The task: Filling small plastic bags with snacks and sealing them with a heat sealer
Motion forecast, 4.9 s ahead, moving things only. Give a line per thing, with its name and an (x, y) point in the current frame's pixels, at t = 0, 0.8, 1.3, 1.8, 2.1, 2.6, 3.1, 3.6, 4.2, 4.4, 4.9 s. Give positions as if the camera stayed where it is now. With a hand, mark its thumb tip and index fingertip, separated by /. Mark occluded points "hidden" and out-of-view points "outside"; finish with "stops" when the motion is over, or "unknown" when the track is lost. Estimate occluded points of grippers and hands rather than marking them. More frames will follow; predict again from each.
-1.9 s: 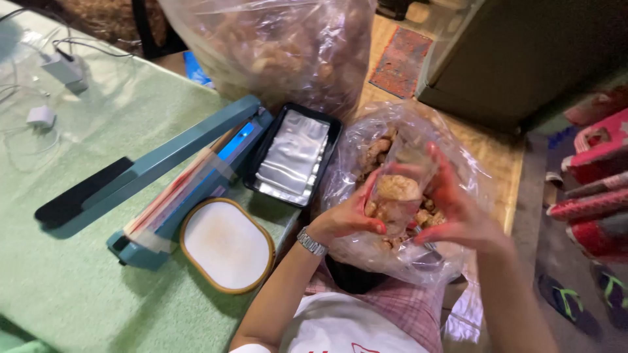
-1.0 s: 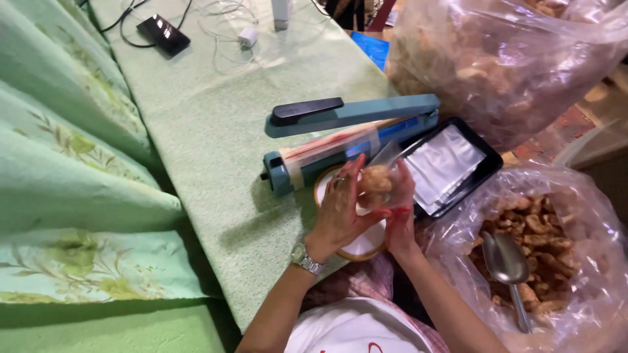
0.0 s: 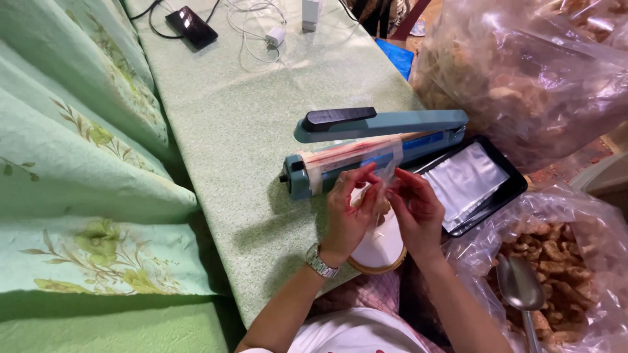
small clear plastic snack bag: (378, 199) (373, 216) (353, 186) (358, 186) (360, 189) (365, 192) (369, 194) (362, 191) (363, 186) (359, 190) (359, 190)
left hand: (384, 185)/(377, 162) (358, 177)/(344, 183) (323, 154)/(314, 154) (334, 157)/(337, 147) (321, 158)/(328, 156) (328, 146)/(327, 142) (331, 149)/(336, 147) (332, 137)/(328, 115) (341, 114)/(326, 118) (339, 113)/(323, 121) (340, 114)/(324, 125)
right hand: (383, 198)/(399, 171) (405, 181)/(409, 179) (358, 152)/(359, 151) (367, 153)/(365, 148) (377, 138)/(377, 137) (312, 112)/(320, 83) (311, 115)/(323, 85) (336, 97)/(336, 76) (376, 169)/(375, 176) (359, 177)/(362, 177) (360, 176)/(361, 178)

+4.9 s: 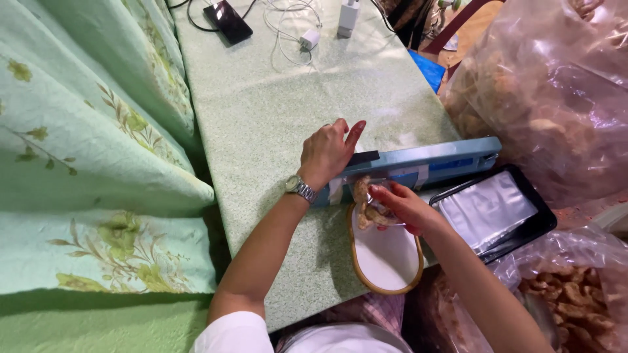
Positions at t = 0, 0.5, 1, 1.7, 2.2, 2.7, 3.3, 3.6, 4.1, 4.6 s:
small clear plastic snack bag: (373, 203) (383, 203) (425, 218) hidden hidden hidden hidden hidden hidden hidden
small clear plastic snack bag: hidden hidden hidden (487, 216) (479, 215) (506, 228) (550, 313) (529, 314) (556, 331) (538, 318)
metal scoop: (543, 319) (543, 319) (543, 319) (543, 319) (543, 319) (543, 319) (510, 326) (510, 338) (498, 345) (487, 348)
left hand: (363, 127)/(346, 135) (405, 123)/(401, 81) (409, 237)/(405, 203) (454, 234)/(463, 226) (444, 221)/(440, 224) (488, 223)/(483, 228) (535, 317)/(529, 304) (515, 304)/(499, 306) (545, 310)/(562, 317) (539, 333)/(553, 304)
right hand: (376, 189)/(376, 190) (381, 228)/(389, 193) (416, 250)/(447, 225) (555, 195)/(541, 179) (454, 244)/(462, 239) (529, 264)/(533, 251) outside outside outside outside

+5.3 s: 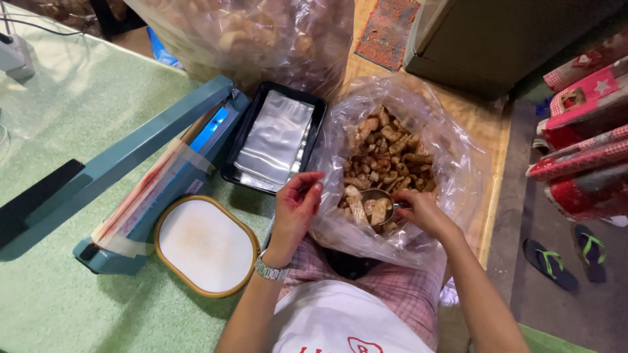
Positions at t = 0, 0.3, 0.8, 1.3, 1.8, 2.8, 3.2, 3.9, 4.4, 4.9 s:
small clear plastic snack bag: (327, 181) (326, 181) (343, 161) (373, 154) (380, 169) (382, 174) (396, 178) (398, 178) (402, 181) (405, 189)
metal scoop: (378, 206) (387, 197) (398, 193) (424, 191) (420, 186) (436, 179) (379, 205) (386, 209) stops
left hand: (322, 187)/(322, 176) (314, 184)/(318, 177) (349, 182)/(351, 177) (381, 180)/(382, 177) (385, 180)/(386, 176) (369, 172)/(372, 169) (388, 170)/(390, 164) (386, 175)/(394, 166) (382, 229)/(397, 174) (385, 208)/(389, 158)
right hand: (398, 214)/(394, 204) (404, 212)/(402, 197) (418, 216)/(417, 199) (450, 214)/(449, 197) (444, 203)/(447, 197) (473, 194)/(471, 190) (405, 219)/(404, 204) (413, 187)/(414, 188) (429, 170)/(447, 169) (428, 194)/(419, 177)

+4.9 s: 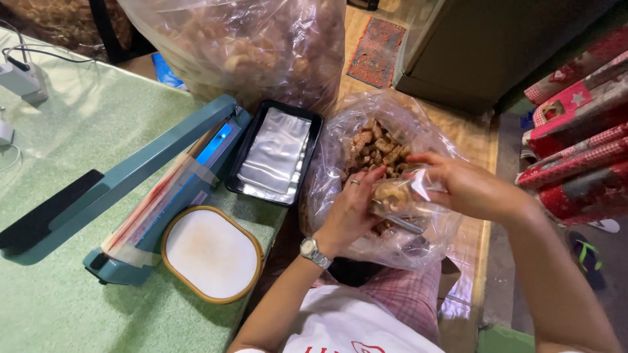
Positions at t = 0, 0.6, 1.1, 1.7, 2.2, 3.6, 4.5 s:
small clear plastic snack bag: (399, 194) (398, 189) (397, 189) (357, 170) (360, 183) (350, 181) (190, 216)
left hand: (382, 214)/(383, 166) (374, 198)/(375, 164) (387, 209)/(380, 163) (366, 184)/(367, 167) (339, 178)/(373, 181) (350, 210)/(332, 175) (195, 231)/(176, 211)
right hand: (421, 198)/(413, 183) (418, 191)/(416, 189) (411, 184)/(410, 180) (395, 185)/(394, 180) (388, 180)/(387, 174) (347, 219)/(377, 159) (226, 202)/(207, 195)

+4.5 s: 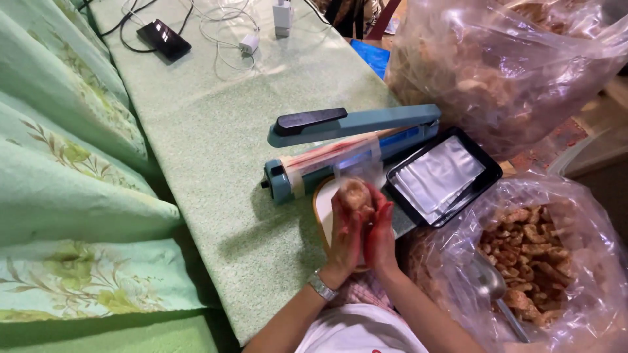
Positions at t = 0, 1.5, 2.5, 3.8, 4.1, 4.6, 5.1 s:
small clear plastic snack bag: (355, 190) (352, 202) (334, 192) (346, 198) (346, 198) (340, 197) (340, 195)
left hand: (362, 206)/(346, 179) (356, 193)/(351, 192) (307, 159)/(293, 160) (297, 148)/(296, 144) (301, 152)/(301, 148) (306, 159)/(309, 157) (321, 138)/(310, 138)
right hand: (393, 200)/(370, 181) (376, 197)/(366, 186) (343, 159)/(345, 160) (282, 130)/(288, 98) (282, 131)/(288, 99) (282, 131)/(287, 100) (326, 106)/(308, 93)

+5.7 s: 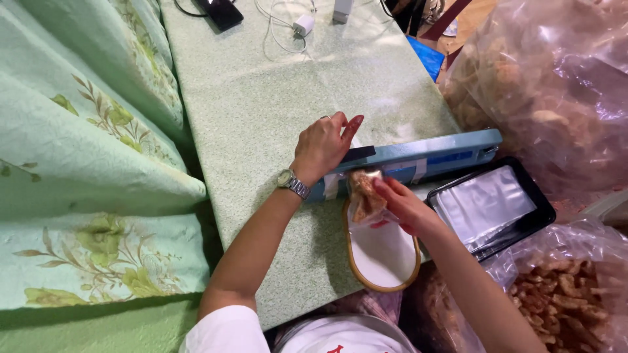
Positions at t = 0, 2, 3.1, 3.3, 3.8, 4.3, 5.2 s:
small clear plastic snack bag: (367, 195) outside hidden hidden hidden hidden hidden
small clear plastic snack bag: hidden (510, 213) (474, 203) (472, 200) (531, 254) (565, 323) (531, 289)
metal scoop: hidden (516, 328) (516, 328) (516, 328) (516, 328) (475, 316) (548, 327)
left hand: (361, 120)/(345, 129) (490, 241)/(490, 202) (432, 218)/(437, 212) (431, 218)/(436, 211) (525, 257)/(528, 256) (584, 308)/(548, 304) (531, 267)/(545, 271)
right hand: (371, 180)/(376, 180) outside (451, 234)/(458, 227) (453, 224)/(454, 227) (545, 292)/(563, 284) outside/(503, 349) outside/(565, 351)

